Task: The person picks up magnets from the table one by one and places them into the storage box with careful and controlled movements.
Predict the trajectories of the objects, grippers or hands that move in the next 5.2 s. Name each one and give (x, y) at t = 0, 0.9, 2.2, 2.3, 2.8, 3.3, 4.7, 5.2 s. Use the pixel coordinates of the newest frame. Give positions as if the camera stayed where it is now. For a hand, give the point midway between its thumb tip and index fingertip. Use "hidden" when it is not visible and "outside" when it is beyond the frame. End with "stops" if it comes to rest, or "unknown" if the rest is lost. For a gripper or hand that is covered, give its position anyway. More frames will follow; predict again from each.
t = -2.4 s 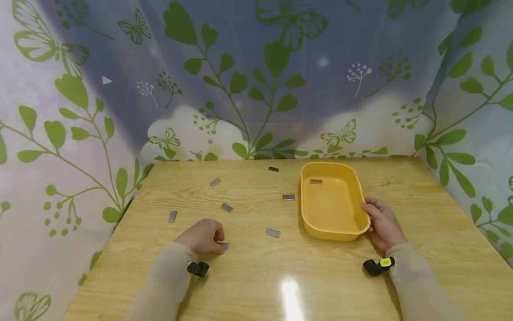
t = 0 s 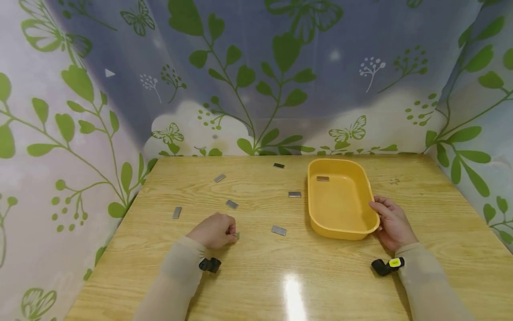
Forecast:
gray rectangular magnet: (236, 235) (235, 234) (291, 212) (297, 213) (326, 206) (342, 193) hidden hidden
left hand: (237, 234) (240, 233) (294, 213) (299, 213) (325, 208) (343, 195) (341, 190) (338, 192)

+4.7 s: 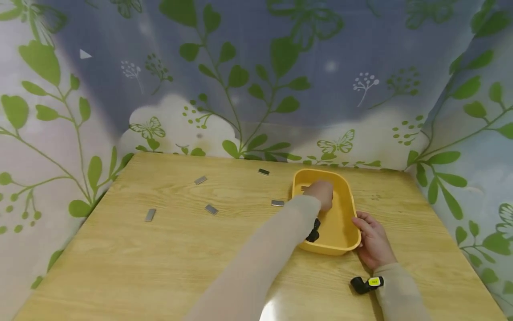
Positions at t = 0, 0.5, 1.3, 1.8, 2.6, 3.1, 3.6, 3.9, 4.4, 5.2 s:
left hand: (326, 201) (322, 202) (319, 198) (316, 197) (324, 201) (325, 200) (331, 197) (332, 192) (289, 199) (259, 218)

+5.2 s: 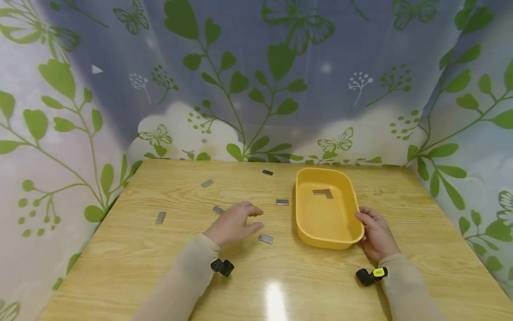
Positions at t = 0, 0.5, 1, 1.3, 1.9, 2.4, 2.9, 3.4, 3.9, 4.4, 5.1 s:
gray rectangular magnet: (266, 239) (266, 239) (266, 239) (266, 239) (268, 240) (262, 237) (260, 234) (259, 234) (260, 235) (259, 235) (261, 230)
left hand: (263, 216) (263, 223) (265, 234) (265, 240) (265, 239) (260, 234) (256, 232) (258, 231) stops

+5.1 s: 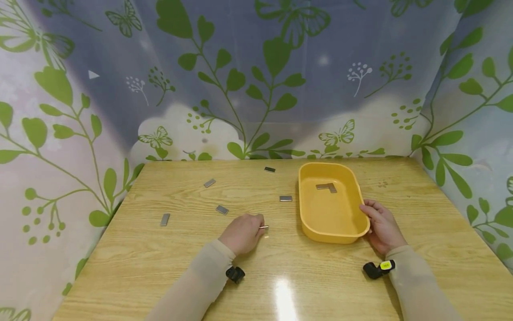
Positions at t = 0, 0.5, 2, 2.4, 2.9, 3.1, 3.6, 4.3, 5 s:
gray rectangular magnet: (264, 227) (264, 231) (267, 232) (270, 227) (277, 220) (280, 215) (297, 210) (327, 195) (343, 190)
left hand: (264, 227) (264, 227) (267, 232) (272, 225) (278, 219) (281, 215) (298, 209) (326, 197) (339, 194)

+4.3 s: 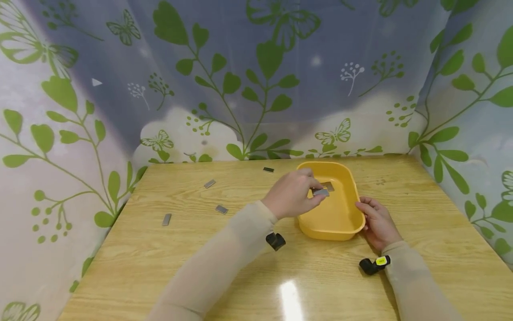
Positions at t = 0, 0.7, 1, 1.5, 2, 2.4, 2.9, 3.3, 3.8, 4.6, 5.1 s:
gray rectangular magnet: (321, 193) (338, 188) (345, 186) (342, 185) (342, 192) (336, 197) hidden hidden hidden (331, 193) (331, 194)
left hand: (320, 194) (334, 192) (337, 190) (335, 188) (334, 194) (331, 197) (331, 193) (329, 197) (329, 197) (326, 195) (326, 193)

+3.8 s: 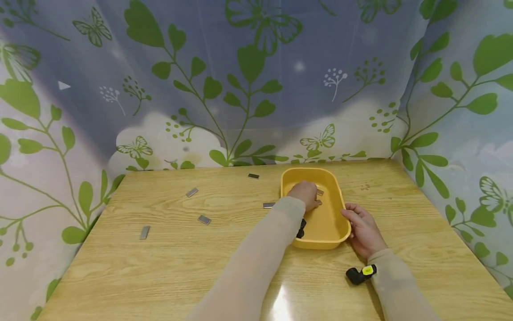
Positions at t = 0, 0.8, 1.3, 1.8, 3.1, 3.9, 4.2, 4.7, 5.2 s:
left hand: (315, 203) (312, 201) (312, 199) (308, 196) (316, 190) (287, 188) (271, 192) (272, 201) (271, 202)

